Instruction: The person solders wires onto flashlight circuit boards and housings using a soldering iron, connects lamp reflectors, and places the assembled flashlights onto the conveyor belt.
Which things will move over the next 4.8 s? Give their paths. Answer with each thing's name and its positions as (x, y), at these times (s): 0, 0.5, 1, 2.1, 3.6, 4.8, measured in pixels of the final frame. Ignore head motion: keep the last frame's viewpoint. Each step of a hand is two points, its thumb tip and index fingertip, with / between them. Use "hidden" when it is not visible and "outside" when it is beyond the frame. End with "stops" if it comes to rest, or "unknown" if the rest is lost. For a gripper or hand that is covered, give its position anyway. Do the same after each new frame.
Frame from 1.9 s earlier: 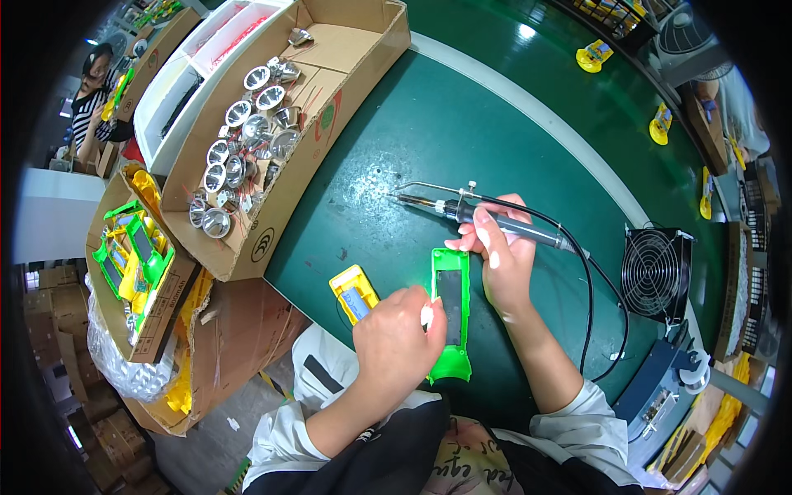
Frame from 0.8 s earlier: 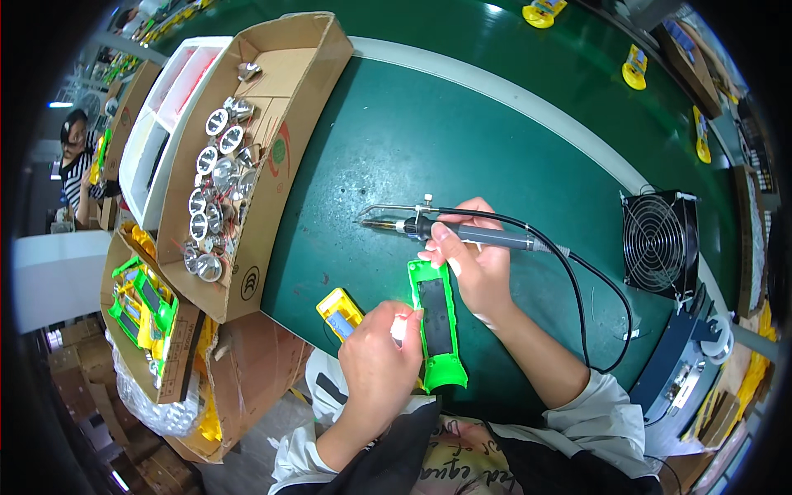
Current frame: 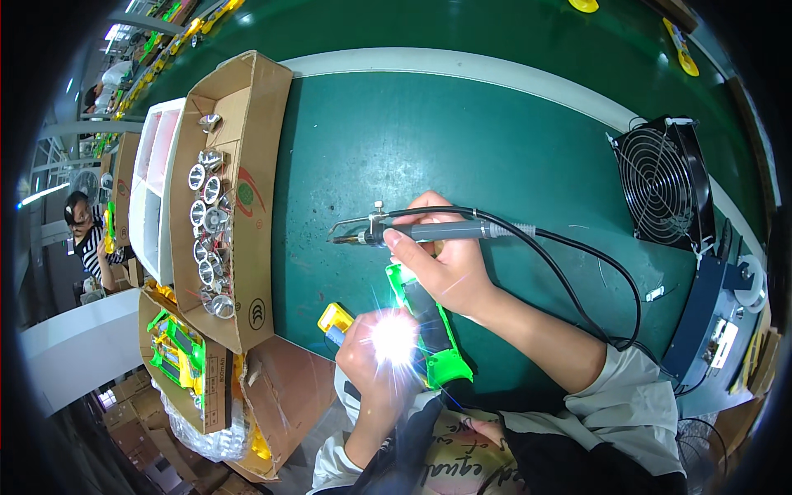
soldering iron with solder feed tube: (418, 233) (420, 234) (425, 233) (426, 236) (547, 295) (517, 302)
green flashlight shell with solar panel: (428, 324) (428, 326) (436, 322) (417, 335) (441, 314) (445, 313)
yellow flashlight shell with battery and board: (345, 332) (345, 332) (368, 352) (354, 311) (344, 305) (346, 303)
silver LED reflector: (394, 337) (394, 341) (377, 331) (377, 331) (369, 320) (368, 319)
left hand: (411, 315)/(398, 315) (403, 318)/(395, 316) (383, 372)/(353, 356) (364, 357)/(343, 341) (415, 326)/(402, 335) (420, 332)/(410, 336)
right hand: (390, 241)/(403, 230) (391, 243)/(405, 234) (399, 238)/(413, 228) (400, 236)/(414, 227) (538, 289)/(552, 281) (503, 302)/(516, 292)

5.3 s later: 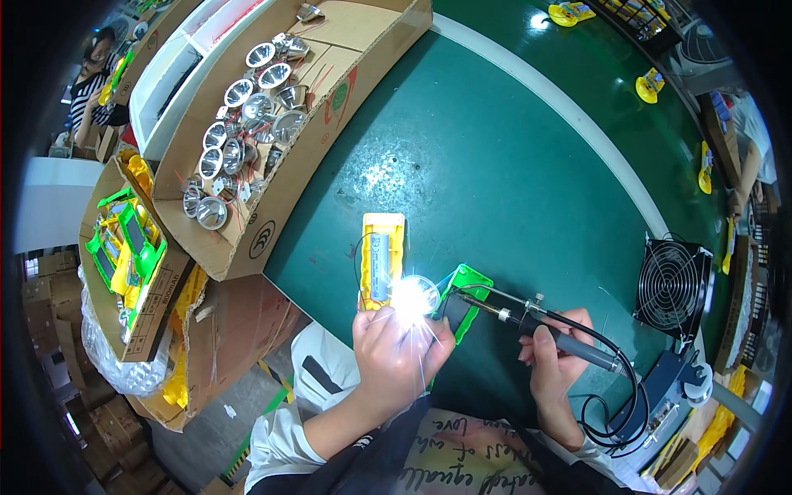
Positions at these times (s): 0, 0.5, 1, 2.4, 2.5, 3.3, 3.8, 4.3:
soldering iron with solder feed tube: (547, 333) (546, 334) (546, 335) (599, 327) (595, 326) (585, 319) stops
green flashlight shell with solar panel: (450, 319) (451, 319) hidden (451, 318) (450, 318) (447, 321) (444, 321) (436, 332)
yellow flashlight shell with battery and board: (381, 270) (383, 270) hidden (381, 272) (381, 271) (384, 274) (382, 272) (387, 291)
right hand: (536, 328)/(547, 323) (536, 327)/(548, 323) (534, 330)/(547, 325) (609, 323)/(607, 314) (608, 321)/(604, 314) (590, 315)/(590, 311) unknown

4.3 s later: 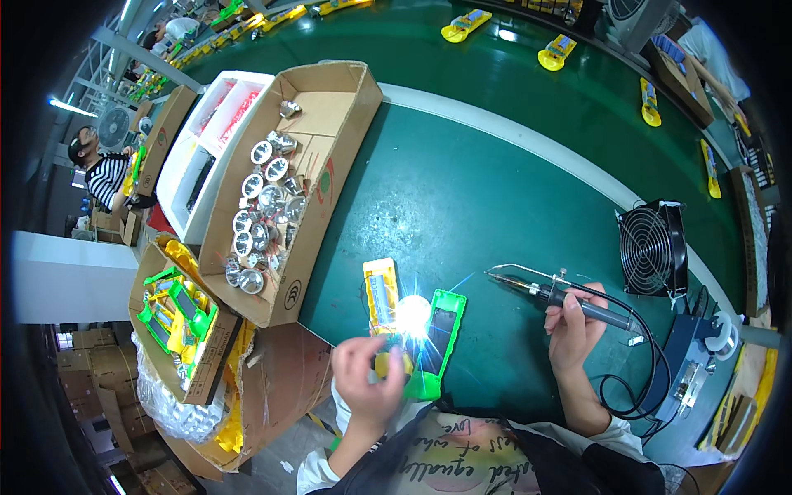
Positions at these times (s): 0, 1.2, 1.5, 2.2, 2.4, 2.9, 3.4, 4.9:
soldering iron with solder feed tube: (567, 301) (567, 287) (568, 288) (564, 287) (561, 288) (567, 288) (560, 305) (584, 321)
green flashlight shell with solar panel: (437, 343) (366, 313) (373, 302) (372, 297) (371, 297) (340, 233) outside (332, 37)
yellow flashlight shell with battery and board: (385, 313) (385, 313) (385, 313) (390, 309) (391, 309) (370, 251) outside (340, 42)
silver LED reflector: (413, 313) (413, 313) (413, 313) (409, 317) (419, 316) (381, 278) (395, 13) (360, 42)
yellow flashlight shell with battery and board: (465, 25) (465, 25) (465, 25) (465, 25) (465, 25) (465, 25) (465, 25) (437, 17)
left hand: (401, 353)/(389, 345) (357, 364)/(359, 352) (348, 344)/(351, 334) (391, 323)/(345, 286) (399, 338)/(353, 300) (370, 285)/(330, 238) (393, 9)/outside (430, 40)/(408, 29)
right hand: (570, 295)/(572, 292) (569, 279)/(569, 279) (570, 279)/(570, 280) (569, 278)/(569, 278) (566, 281)/(566, 281) (561, 279)/(565, 280) (553, 302)/(561, 298) (574, 318)/(585, 312)

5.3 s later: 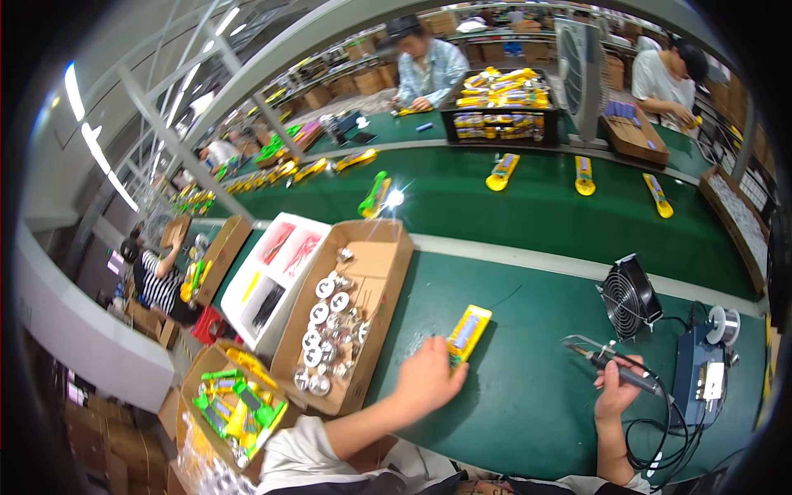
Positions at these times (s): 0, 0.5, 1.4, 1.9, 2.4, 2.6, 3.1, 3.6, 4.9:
soldering iron with solder feed tube: (615, 368) (643, 354) (641, 358) (632, 355) (576, 428) (553, 430) (540, 431) (540, 432) (533, 433)
yellow flashlight shell with battery and board: (464, 338) (483, 372) stops
silver LED reflector: hidden hidden (320, 377) (428, 426) (450, 426) (456, 425) stops
left hand: (465, 362)/(442, 347) (380, 359)/(374, 348) (336, 363)/(336, 363) (444, 418)/(442, 414) (465, 416)/(460, 413) stops
right hand: (612, 363)/(617, 359) (644, 349)/(645, 346) (644, 353)/(649, 352) (633, 349)/(637, 348) (585, 419)/(588, 425) (561, 424)/(564, 428) (544, 423)/(550, 427) (543, 425)/(550, 428) (530, 429)/(544, 429)

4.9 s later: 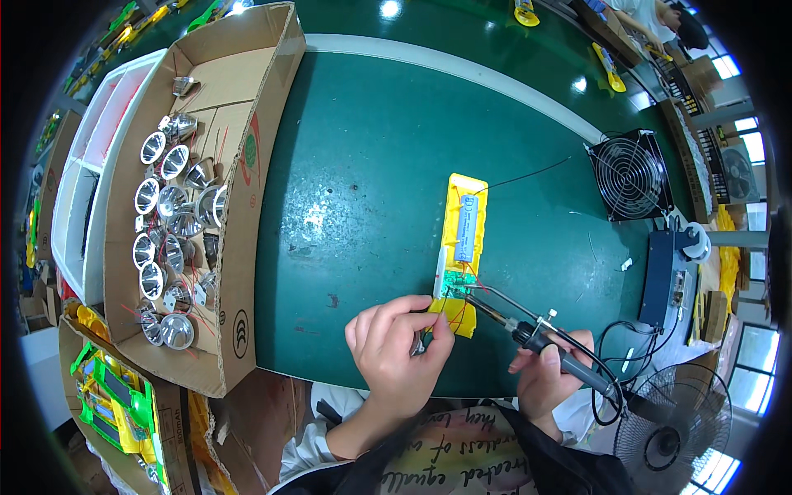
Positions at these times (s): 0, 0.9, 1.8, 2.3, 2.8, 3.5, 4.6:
soldering iron with solder feed tube: (548, 348) (554, 347) (592, 331) (593, 333) (563, 339) hidden (572, 339)
silver LED reflector: (420, 342) (418, 343) (399, 344) (398, 329) (402, 329) hidden hidden
right hand: (551, 347)/(556, 339) (559, 343)/(564, 337) (597, 322)/(598, 320) (604, 328)/(601, 326) (572, 329)/(572, 330) unknown

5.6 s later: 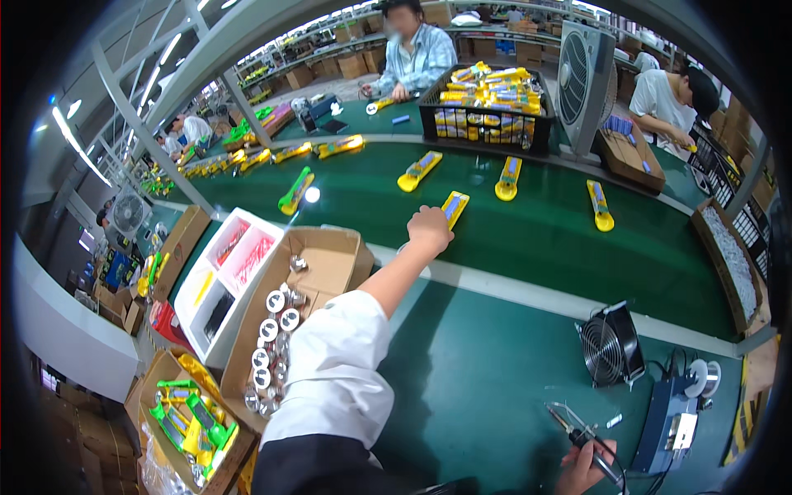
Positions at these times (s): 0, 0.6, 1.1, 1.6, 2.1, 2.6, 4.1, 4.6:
soldering iron with solder feed tube: (588, 448) (582, 437) (589, 449) (597, 444) (611, 447) (593, 455) (526, 486) (493, 481)
yellow flashlight shell with battery and board: (449, 214) (433, 194) stops
yellow flashlight shell with battery and board: (420, 171) (419, 165) (423, 166) (433, 420) (433, 428) stops
silver LED reflector: hidden hidden hidden hidden (299, 265) (299, 262) (396, 469) (401, 477)
left hand: (449, 237)/(435, 223) (419, 176)/(400, 165) (418, 186)/(402, 174) (436, 440)/(412, 421) (303, 282)/(301, 273) (298, 266)/(294, 266) (413, 460)/(408, 461) (418, 467)/(412, 466)
right hand: (590, 441)/(591, 441) (589, 439)/(588, 439) (594, 443)/(590, 443) (602, 445)/(601, 445) (614, 447)/(613, 445) (598, 451)/(601, 450) (538, 479)/(538, 480) (496, 478)/(509, 479)

